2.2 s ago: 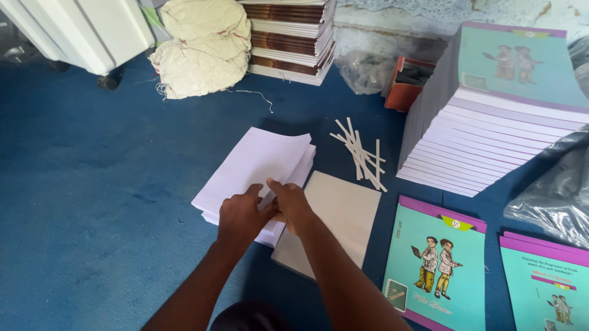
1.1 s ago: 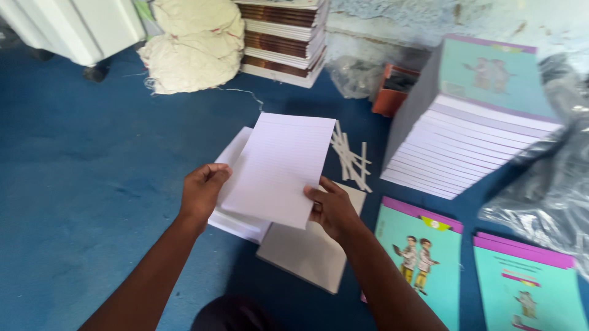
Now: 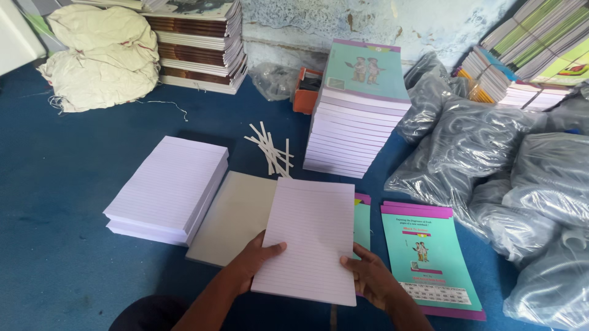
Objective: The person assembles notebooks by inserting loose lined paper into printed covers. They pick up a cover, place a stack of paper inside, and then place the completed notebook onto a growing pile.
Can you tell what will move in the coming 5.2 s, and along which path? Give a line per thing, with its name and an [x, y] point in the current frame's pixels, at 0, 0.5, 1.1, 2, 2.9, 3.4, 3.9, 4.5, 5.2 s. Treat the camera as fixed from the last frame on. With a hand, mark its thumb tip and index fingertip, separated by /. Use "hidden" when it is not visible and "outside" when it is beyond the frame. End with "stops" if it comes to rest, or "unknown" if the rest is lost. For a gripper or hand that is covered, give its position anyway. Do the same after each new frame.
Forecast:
bundle of lined paper: [309, 239] [306, 233] [295, 224] [295, 224] [317, 237] [292, 245] [291, 245] [319, 246] [319, 247]
teal illustrated front cover: [363, 221] [363, 221] [353, 237] [353, 233] [396, 217] [334, 238] [330, 242] [321, 242] [319, 243]
left hand: [286, 245]/[276, 235] [284, 245]/[275, 231] [274, 239]/[264, 227] [275, 237]/[263, 225] [296, 247]/[289, 234] [298, 246]/[292, 236] [278, 231]/[290, 239] stops
right hand: [342, 259]/[344, 248] [349, 246]/[342, 249] [344, 268]/[376, 253] [375, 251]/[379, 254] [433, 246]/[429, 245] [365, 255]/[362, 261] [357, 262]/[368, 255] [346, 263]/[362, 251] [344, 264]/[361, 252]

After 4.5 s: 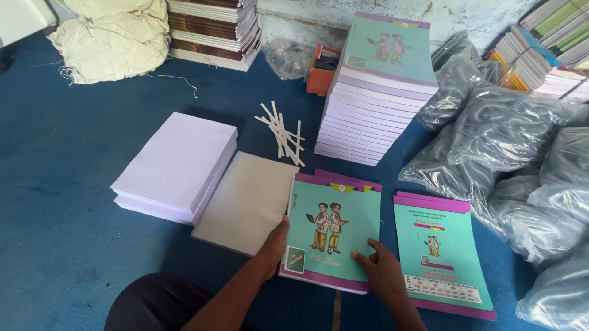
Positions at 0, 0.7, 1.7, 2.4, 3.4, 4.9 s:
bundle of lined paper: [327, 235] [326, 236] [326, 237] [326, 236] [327, 236] [314, 211]
teal illustrated front cover: [329, 232] [327, 233] [327, 234] [327, 233] [328, 233] [314, 207]
teal printed back cover: [438, 252] [438, 252] [438, 252] [438, 252] [438, 252] [478, 239]
left hand: [285, 218]/[295, 226] [284, 219]/[295, 225] [285, 218]/[292, 225] [302, 232]/[295, 224] [299, 226]/[298, 225] [287, 215]/[287, 205]
right hand: [354, 255]/[371, 244] [352, 256]/[370, 245] [351, 255]/[370, 249] [351, 256]/[366, 254] [350, 256]/[367, 253] [464, 231]/[465, 224]

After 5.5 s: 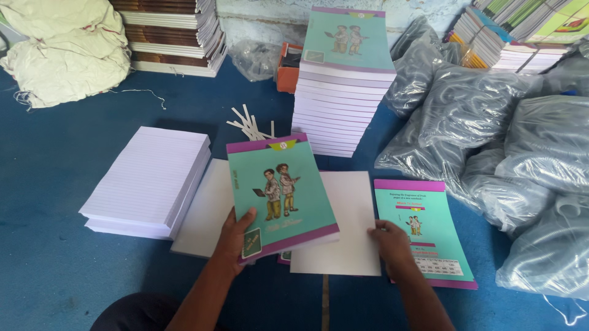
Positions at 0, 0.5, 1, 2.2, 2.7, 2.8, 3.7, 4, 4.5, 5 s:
bundle of lined paper: [280, 199] [311, 214] [322, 218] [322, 219] [323, 221] stops
teal illustrated front cover: [279, 196] [311, 212] [322, 215] [322, 218] [323, 219] stops
teal printed back cover: [345, 221] [357, 223] [359, 212] [359, 209] hidden hidden hidden hidden hidden hidden
clear plastic sheet: [204, 208] [204, 208] [204, 208] [204, 208] [204, 208] [204, 208] [204, 208] [204, 208] [226, 206] [238, 208]
left hand: [255, 209]/[255, 199] [285, 220]/[282, 210] [299, 220]/[295, 211] [297, 223]/[290, 213] [299, 224]/[290, 213] [299, 223]/[291, 213] [277, 226]/[269, 220] [266, 239]/[246, 220] [247, 223]/[244, 233] [256, 219]/[256, 221]
right hand: [371, 231]/[375, 227] [374, 220]/[364, 228] [373, 219]/[361, 230] [355, 226]/[354, 233] [351, 229]/[353, 230] [352, 230]/[355, 229] [348, 233]/[357, 227] stops

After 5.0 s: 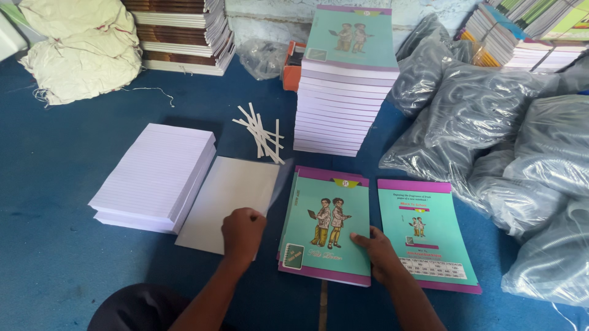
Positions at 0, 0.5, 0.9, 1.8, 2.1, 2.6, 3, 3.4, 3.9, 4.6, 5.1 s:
bundle of lined paper: [328, 225] [328, 225] [328, 222] [328, 225] [329, 225] [329, 225] [332, 218] [342, 196] [325, 200] [334, 199] [336, 201]
teal illustrated front cover: [328, 223] [328, 223] [328, 221] [328, 224] [329, 224] [329, 224] [332, 216] [340, 200] [326, 207] [332, 207] [334, 208]
clear plastic sheet: [241, 207] [277, 212] [317, 219] [326, 225] [327, 227] [328, 227] [332, 218] [339, 201] [325, 208] [332, 208] [333, 209]
left hand: [261, 217]/[261, 220] [299, 226]/[296, 229] [352, 245]/[332, 251] [294, 233]/[282, 227] [291, 231]/[283, 222] [289, 232]/[285, 233] [287, 232]/[279, 219] [293, 193]/[263, 166] [285, 196]/[264, 168] [282, 197]/[274, 171] [281, 196]/[283, 185]
right hand: [353, 235]/[360, 231] [352, 235]/[358, 229] [352, 235]/[360, 229] [359, 231]/[359, 230] [366, 223]/[365, 233] [352, 232]/[360, 231] [356, 221]/[364, 209] [362, 191]/[353, 169] [345, 198]/[334, 178] [394, 205]/[399, 179] [393, 204]/[390, 196]

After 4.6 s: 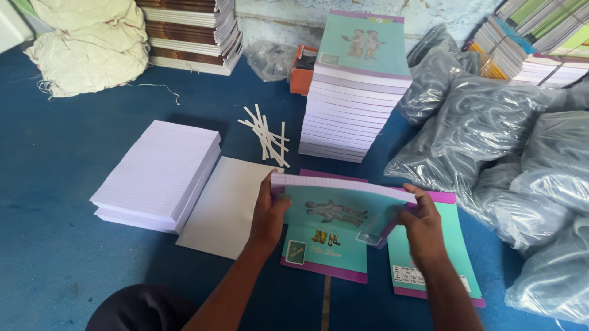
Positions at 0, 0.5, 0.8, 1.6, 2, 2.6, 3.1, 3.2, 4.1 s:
left hand: [287, 201]/[280, 174] [286, 199]/[288, 189] [284, 200]/[287, 192] [283, 204]/[284, 185] [280, 200]/[282, 190] [279, 200]/[286, 197] [278, 197]/[286, 195] [278, 196]/[286, 195] [281, 193]/[273, 187]
right hand: [398, 213]/[404, 187] [397, 212]/[394, 204] [390, 216]/[389, 206] [393, 214]/[390, 206] [388, 216]/[387, 205] [389, 216]/[386, 207] [391, 210]/[397, 182] [377, 210]/[386, 172] [330, 206]/[328, 194]

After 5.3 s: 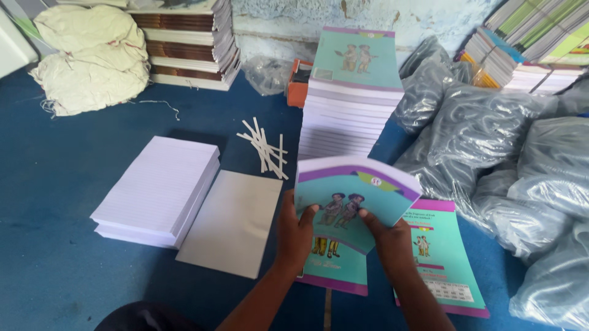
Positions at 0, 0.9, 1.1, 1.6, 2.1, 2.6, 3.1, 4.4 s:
bundle of lined paper: [347, 202] [342, 208] [341, 210] [340, 208] [339, 208] [339, 206] [341, 186] [358, 59]
teal illustrated front cover: [344, 210] [340, 216] [339, 216] [338, 215] [336, 214] [337, 212] [341, 187] [359, 54]
clear plastic sheet: [344, 210] [340, 216] [339, 216] [338, 215] [336, 214] [337, 212] [341, 187] [359, 54]
left hand: [315, 205]/[308, 196] [311, 214]/[302, 200] [310, 213]/[302, 205] [310, 211]/[301, 201] [304, 215]/[296, 206] [302, 216]/[292, 210] [304, 188]/[298, 187] [328, 43]/[319, 48]
right hand: [362, 215]/[363, 215] [360, 219]/[369, 207] [358, 220]/[367, 209] [357, 219]/[365, 208] [364, 225]/[366, 210] [372, 229]/[370, 219] [382, 204]/[377, 196] [399, 43]/[396, 53]

